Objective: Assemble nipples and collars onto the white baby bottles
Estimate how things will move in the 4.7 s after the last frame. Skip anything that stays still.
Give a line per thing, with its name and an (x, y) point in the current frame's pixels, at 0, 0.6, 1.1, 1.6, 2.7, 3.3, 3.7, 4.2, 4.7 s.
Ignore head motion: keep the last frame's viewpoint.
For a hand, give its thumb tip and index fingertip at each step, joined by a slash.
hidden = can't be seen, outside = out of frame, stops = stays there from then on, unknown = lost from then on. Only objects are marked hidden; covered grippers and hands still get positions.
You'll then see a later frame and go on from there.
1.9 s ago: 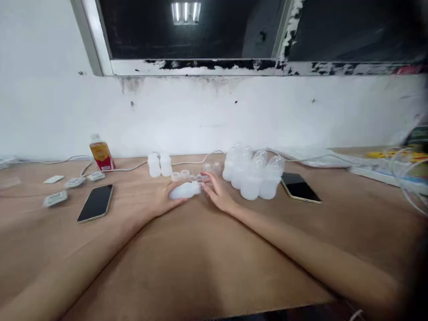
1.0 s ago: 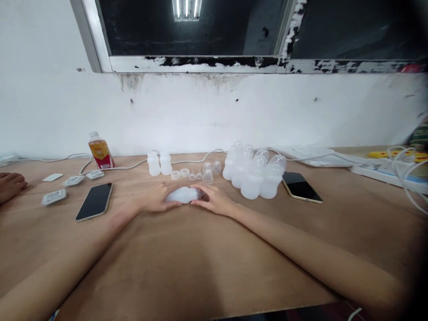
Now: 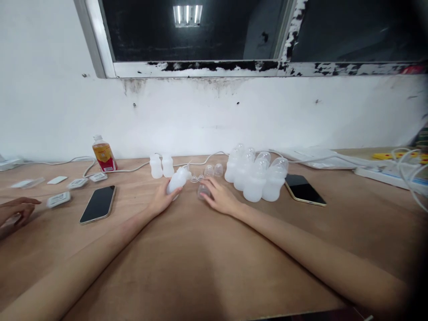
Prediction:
white baby bottle: (176, 183) (181, 186) (184, 192) (185, 194) (204, 187) (226, 177) stops
bottle collar with nipple: (185, 173) (193, 178) (198, 186) (197, 187) (211, 169) (219, 166) (224, 164) (229, 162) (229, 162)
clear dome cap: (203, 190) (212, 178) (207, 185) (205, 186) (214, 164) (221, 160) (225, 159) (230, 157) (230, 157)
left hand: (181, 187)/(177, 180) (185, 193)/(180, 180) (187, 199)/(185, 182) (186, 202)/(184, 185) (194, 207)/(196, 186) (192, 207)/(196, 198) (192, 210)/(195, 195) unknown
right hand: (203, 193)/(199, 183) (217, 175)/(215, 177) (203, 186)/(202, 181) (200, 192)/(200, 183) (209, 175)/(210, 160) (223, 163)/(230, 154) (204, 178)/(202, 162) (199, 214)/(192, 198) (197, 184)/(201, 174)

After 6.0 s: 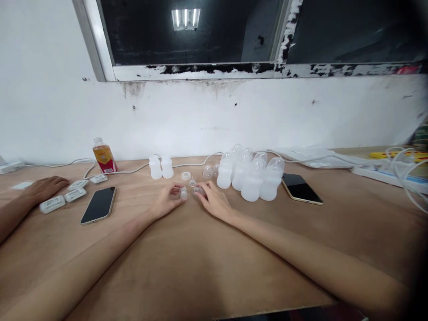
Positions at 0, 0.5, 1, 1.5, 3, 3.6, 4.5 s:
white collar ring: (183, 193) (182, 192) (185, 191) (188, 192) (190, 202) stops
clear silicone nipple: (197, 189) (206, 185) (197, 183) (190, 187) (190, 197) stops
left hand: (186, 200)/(183, 189) (186, 199)/(180, 190) (188, 196)/(182, 189) (191, 198)/(186, 190) (188, 198)/(187, 199) (189, 204)/(189, 202) (188, 205)/(188, 203)
right hand: (199, 193)/(197, 188) (206, 183)/(204, 178) (200, 187)/(202, 180) (191, 193)/(190, 190) (192, 198)/(191, 198) (193, 205)/(191, 197) (194, 204)/(191, 201)

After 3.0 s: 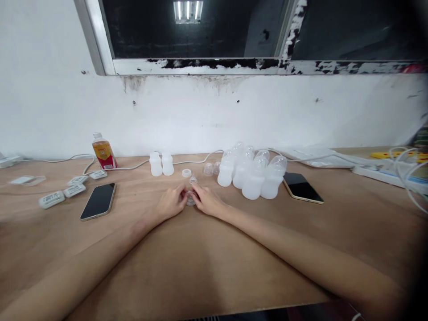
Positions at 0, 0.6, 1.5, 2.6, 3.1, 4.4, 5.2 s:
white collar ring: (191, 199) (189, 199) (190, 198) (190, 198) (190, 197) (192, 198) (196, 186)
clear silicone nipple: (191, 194) (190, 197) (190, 197) (191, 196) (190, 195) (192, 195) (197, 184)
left hand: (189, 195)/(188, 196) (190, 201)/(190, 199) (189, 202)/(189, 200) (188, 202)/(192, 194) (188, 198)/(190, 191) (189, 196)/(189, 193) (174, 160)/(171, 147)
right hand: (192, 195)/(192, 195) (194, 202)/(191, 194) (194, 202)/(191, 198) (194, 202)/(190, 192) (193, 201)/(190, 191) (194, 196)/(188, 190) (197, 185)/(192, 179)

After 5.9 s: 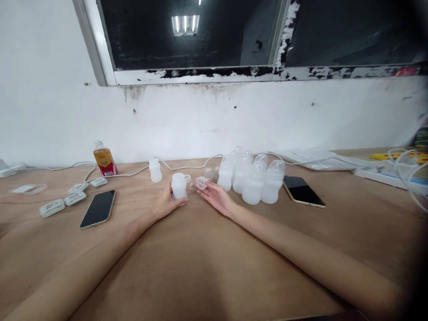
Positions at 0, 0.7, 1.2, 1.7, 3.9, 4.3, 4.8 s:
white collar ring: (201, 183) (201, 189) (202, 195) (200, 193) (184, 177) (176, 172) (185, 177)
clear silicone nipple: (202, 182) (205, 188) (205, 191) (205, 193) (188, 173) (179, 164) (189, 171)
white baby bottle: (179, 186) (185, 195) (185, 197) (187, 197) (175, 186) (171, 182) (177, 186)
clear dome cap: (216, 173) (216, 173) (216, 173) (216, 173) hidden (191, 186) (200, 182)
left hand: (186, 198)/(177, 186) (187, 203)/(186, 188) (187, 204)/(185, 191) (187, 206)/(187, 189) (179, 192)/(172, 182) (176, 188)/(170, 183) (181, 192)/(175, 183)
right hand: (205, 183)/(205, 183) (203, 197)/(201, 185) (203, 194)/(201, 195) (202, 198)/(198, 188) (209, 175)/(207, 171) (197, 190)/(197, 183) (204, 187)/(202, 186)

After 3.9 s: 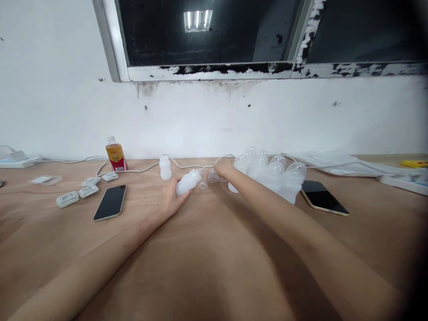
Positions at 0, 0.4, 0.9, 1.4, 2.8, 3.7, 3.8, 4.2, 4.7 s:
white collar ring: (195, 177) (188, 170) (197, 176) (201, 180) (214, 193) (246, 175) (247, 173) (246, 170) hidden
clear silicone nipple: (200, 172) (191, 163) (201, 170) (206, 177) (220, 189) hidden hidden hidden hidden
white baby bottle: (186, 185) (182, 181) (188, 185) (191, 189) (200, 201) (244, 194) (246, 192) (245, 190) (248, 189)
clear dome cap: hidden (204, 186) (212, 182) (214, 179) (222, 189) (247, 168) (247, 166) hidden hidden
left hand: (190, 192)/(183, 181) (188, 187)/(181, 181) (193, 192)/(186, 182) (196, 196)/(191, 181) (205, 209)/(202, 194) (203, 207)/(202, 198) (203, 207)/(202, 198) (200, 212)/(205, 205) (199, 216)/(204, 203)
right hand: (221, 175)/(218, 171) (210, 190)/(209, 182) (217, 187)/(214, 186) (221, 185)/(218, 179) (220, 191)/(217, 188) (240, 177)/(250, 170) (242, 176)/(250, 167) (243, 173)/(250, 165) (228, 178)/(230, 156)

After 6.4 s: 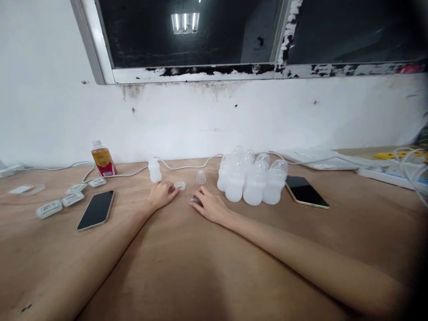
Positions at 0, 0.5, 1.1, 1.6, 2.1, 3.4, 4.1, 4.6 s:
white collar ring: (180, 186) (182, 195) (183, 196) (186, 196) (189, 198) (190, 203) stops
clear silicone nipple: (195, 200) (196, 195) (202, 189) (192, 190) (190, 196) (190, 201) stops
left hand: (180, 189)/(173, 191) (186, 198)/(182, 192) (185, 201)/(183, 190) (188, 203)/(186, 190) (192, 207)/(190, 190) (189, 206)/(188, 200) stops
right hand: (193, 204)/(194, 198) (196, 199)/(195, 194) (199, 192)/(198, 187) (197, 197)/(188, 191) (192, 195)/(189, 194) (192, 206)/(190, 199) stops

